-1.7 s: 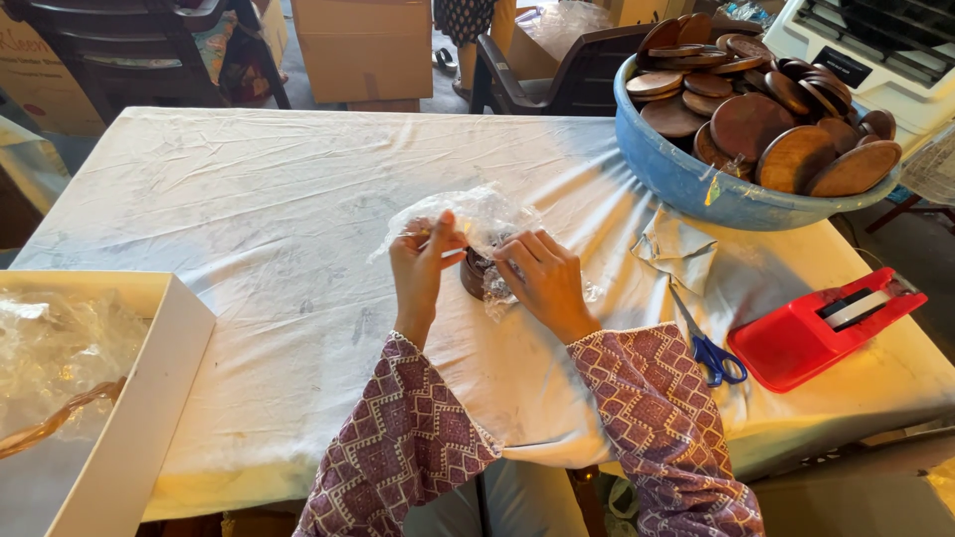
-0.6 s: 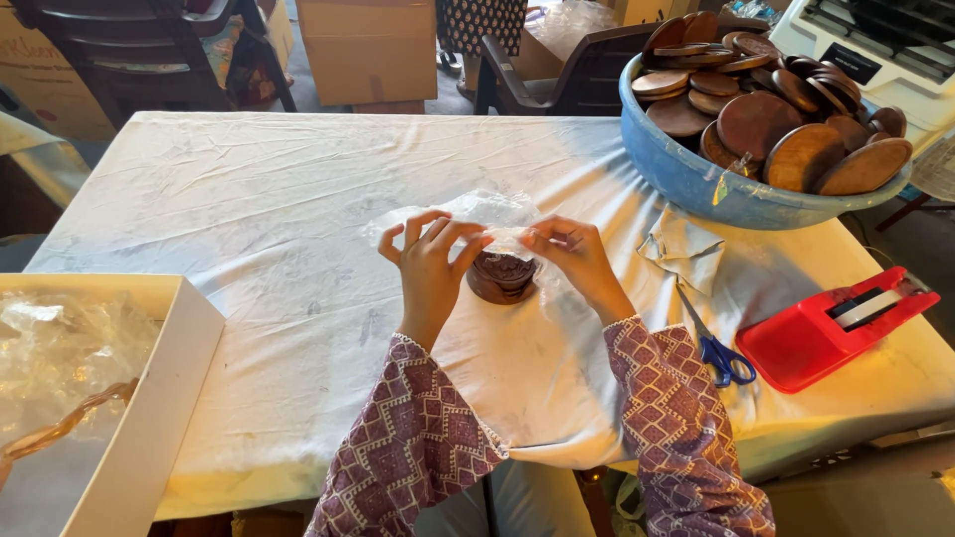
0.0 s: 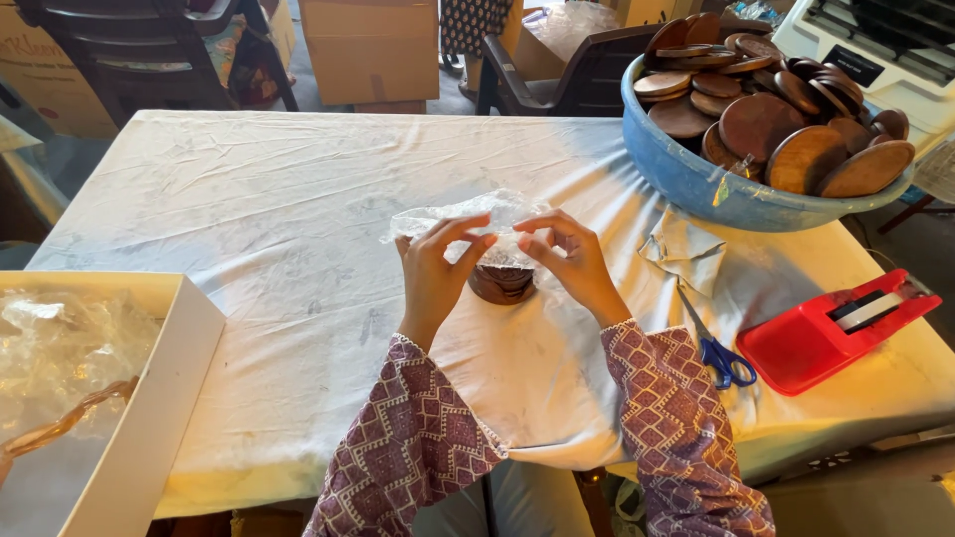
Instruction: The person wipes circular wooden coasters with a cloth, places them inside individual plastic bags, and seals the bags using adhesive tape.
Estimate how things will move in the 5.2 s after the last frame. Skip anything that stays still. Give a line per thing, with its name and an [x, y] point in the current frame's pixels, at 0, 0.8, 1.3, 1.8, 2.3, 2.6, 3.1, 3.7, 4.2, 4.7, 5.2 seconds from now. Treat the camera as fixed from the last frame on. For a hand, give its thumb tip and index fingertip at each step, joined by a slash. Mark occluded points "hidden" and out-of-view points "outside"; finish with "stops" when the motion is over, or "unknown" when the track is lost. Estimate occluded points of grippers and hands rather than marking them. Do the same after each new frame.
clear plastic wrap: [480, 225] [481, 234] [470, 268] [455, 261] [463, 251] [462, 252] [454, 254] [595, 242] [521, 233] [520, 247] [534, 261]
left hand: [491, 239]/[488, 225] [471, 229]/[468, 234] [465, 223]/[465, 220] [511, 247]/[499, 216] [513, 247]/[507, 229] [511, 245]/[506, 227] [498, 237]/[498, 222] [555, 313]/[518, 220] [445, 234]/[451, 210] [435, 215]/[444, 226] [497, 266]/[473, 236]
right hand: [522, 244]/[518, 230] [505, 282]/[491, 264] [518, 239]/[493, 242] [579, 210]/[568, 214] [819, 180]/[817, 188] [777, 195]/[786, 200] [537, 327]/[556, 273] [600, 193]/[604, 171] [591, 215]/[602, 184] [609, 201]/[596, 212] [579, 226]/[576, 233]

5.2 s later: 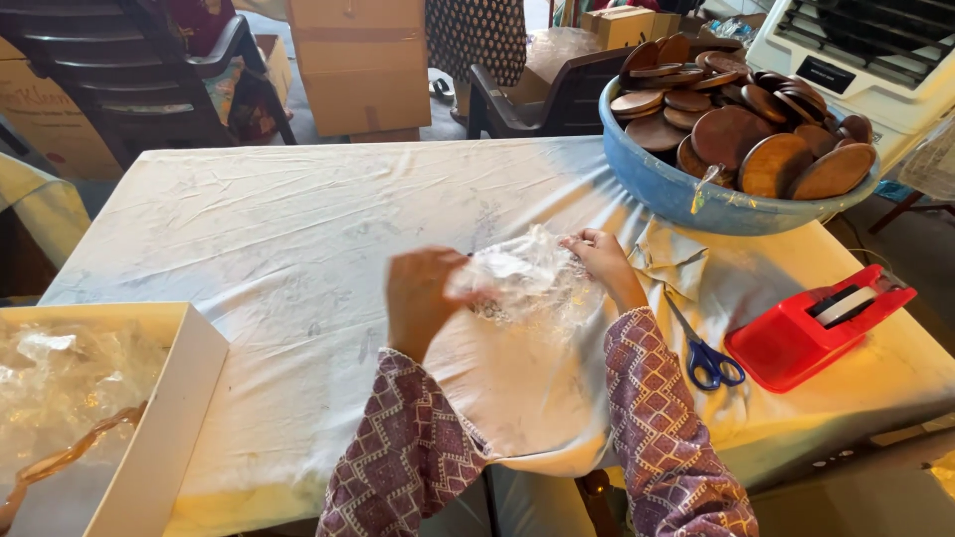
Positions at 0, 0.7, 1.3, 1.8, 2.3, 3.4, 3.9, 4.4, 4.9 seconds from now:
clear plastic wrap: [522, 276] [480, 281] [483, 293] [464, 368] [379, 369] [378, 379] [454, 354] [484, 351] [484, 349]
left hand: [486, 282]/[460, 255] [407, 241]/[412, 266] [394, 241]/[401, 264] [434, 261]/[421, 255] [459, 284]/[450, 279] [435, 275]/[432, 271] [440, 247]/[422, 257] [458, 240]/[450, 243] [441, 232]/[440, 249]
right hand: [565, 239]/[563, 246] [472, 332]/[486, 289] [581, 210]/[578, 209] [846, 308]/[874, 292] [943, 453]/[941, 448] [627, 336]/[637, 296] [477, 265]/[472, 226] [487, 263]/[497, 221] [519, 229]/[527, 223]

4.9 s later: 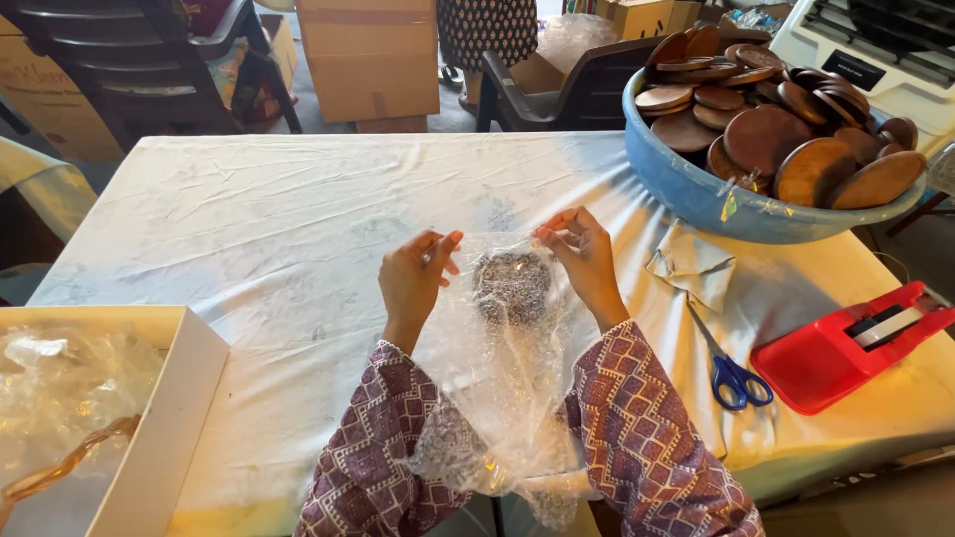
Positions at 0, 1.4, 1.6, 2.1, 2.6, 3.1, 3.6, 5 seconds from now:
clear plastic wrap: [500, 358] [507, 301] [499, 302] [493, 296] [490, 288] [475, 281] [458, 278] [491, 311]
round wooden coaster set in holder: [512, 286] [512, 286] [512, 286] [512, 286] [518, 295] [532, 283] [567, 270] [544, 291]
left hand: [459, 233]/[457, 251] [435, 288]/[424, 248] [430, 237]/[418, 225] [500, 277]/[496, 235] [484, 272]/[473, 237] [488, 271]/[462, 225] [490, 281]/[460, 235] [513, 309]/[499, 242]
right hand: [541, 231]/[550, 225] [591, 218]/[595, 214] [585, 227]/[590, 215] [575, 280]/[568, 238] [519, 317]/[510, 257] [517, 318]/[543, 241] [528, 295]/[543, 235] [512, 301]/[519, 245]

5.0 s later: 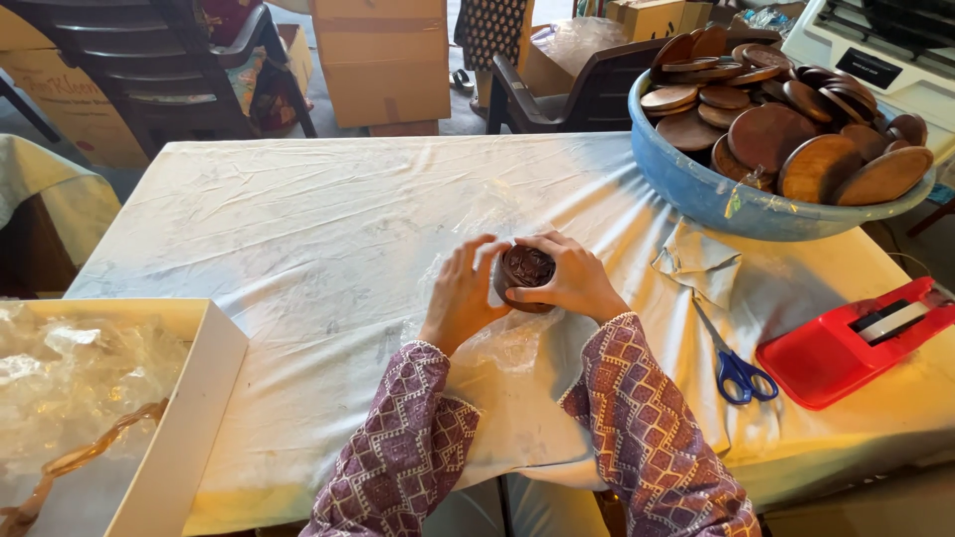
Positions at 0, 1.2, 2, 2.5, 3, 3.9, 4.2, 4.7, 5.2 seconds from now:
clear plastic wrap: [492, 306] [559, 302] [526, 303] [499, 304] [499, 304] [493, 289] stops
round wooden coaster set in holder: [527, 276] [507, 265] [500, 253] [514, 266] [536, 258] [527, 263] stops
left hand: [514, 305]/[499, 238] [511, 272]/[492, 262] [490, 254]/[486, 253] [502, 264]/[504, 264] [498, 265]/[486, 255] [516, 311]/[480, 250] [516, 309]/[481, 250] [477, 273]/[459, 253] [426, 278]/[400, 271]
right hand: [512, 295]/[519, 241] [598, 254]/[592, 236] [521, 262]/[528, 244] [531, 248]/[521, 246] [552, 237]/[546, 244] [553, 241]/[553, 246] [547, 240]/[549, 246] [548, 233]/[569, 241] [461, 360]/[463, 340]

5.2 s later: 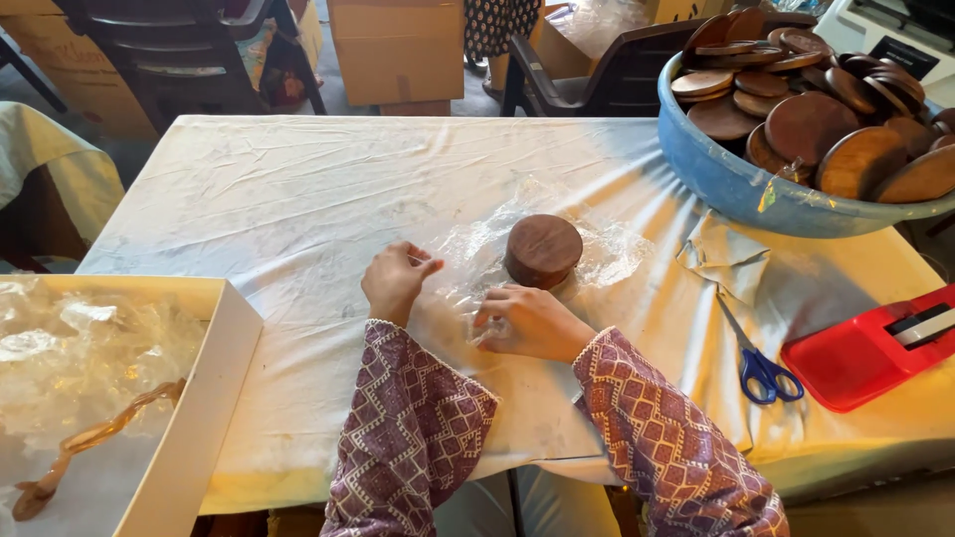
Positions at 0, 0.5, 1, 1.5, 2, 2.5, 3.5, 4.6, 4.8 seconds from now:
left hand: [445, 262]/[418, 254] [446, 240]/[435, 232] [471, 295]/[472, 288] [445, 300]/[460, 293] [449, 298]/[461, 293] [442, 299]/[450, 289] [440, 299]/[460, 289] [407, 343]/[409, 329] [414, 366]/[421, 351]
right hand: [481, 346]/[483, 326] [492, 304]/[473, 289] [479, 326]/[475, 269] [475, 322]/[468, 272] [475, 321]/[466, 272] [472, 319]/[466, 273] [475, 323]/[469, 279] [473, 324]/[464, 271] [476, 326]/[468, 270]

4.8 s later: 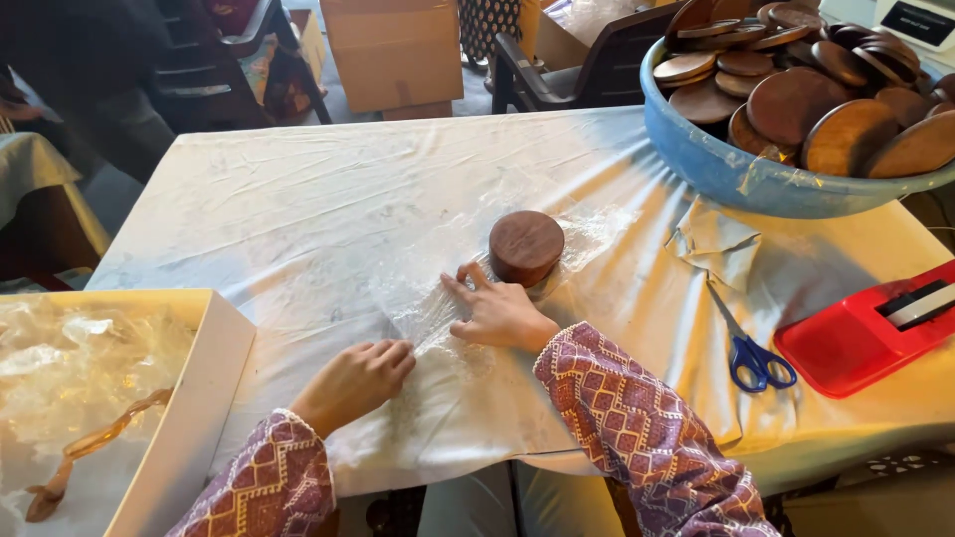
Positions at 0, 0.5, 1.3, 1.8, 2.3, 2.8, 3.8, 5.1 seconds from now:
clear plastic wrap: [475, 280] [467, 272] [483, 290] [483, 290] [483, 290] [481, 292] [509, 302] [523, 261]
round wooden coaster set in holder: [525, 248] [525, 248] [525, 248] [516, 249] [503, 260] [519, 268] stops
left hand: [397, 371]/[404, 355] [403, 357]/[389, 352] [449, 284]/[442, 273] [511, 292]/[472, 223] [501, 298]/[466, 227] [452, 275]/[443, 250] [428, 265]/[413, 242] [429, 242]/[445, 243]
right hand: [455, 328]/[446, 273] [425, 363]/[422, 306] [478, 267]/[480, 271] [527, 229]/[550, 218] [534, 237]/[547, 247] [553, 276]/[561, 242] [550, 364]/[545, 350] [609, 241]/[598, 245]

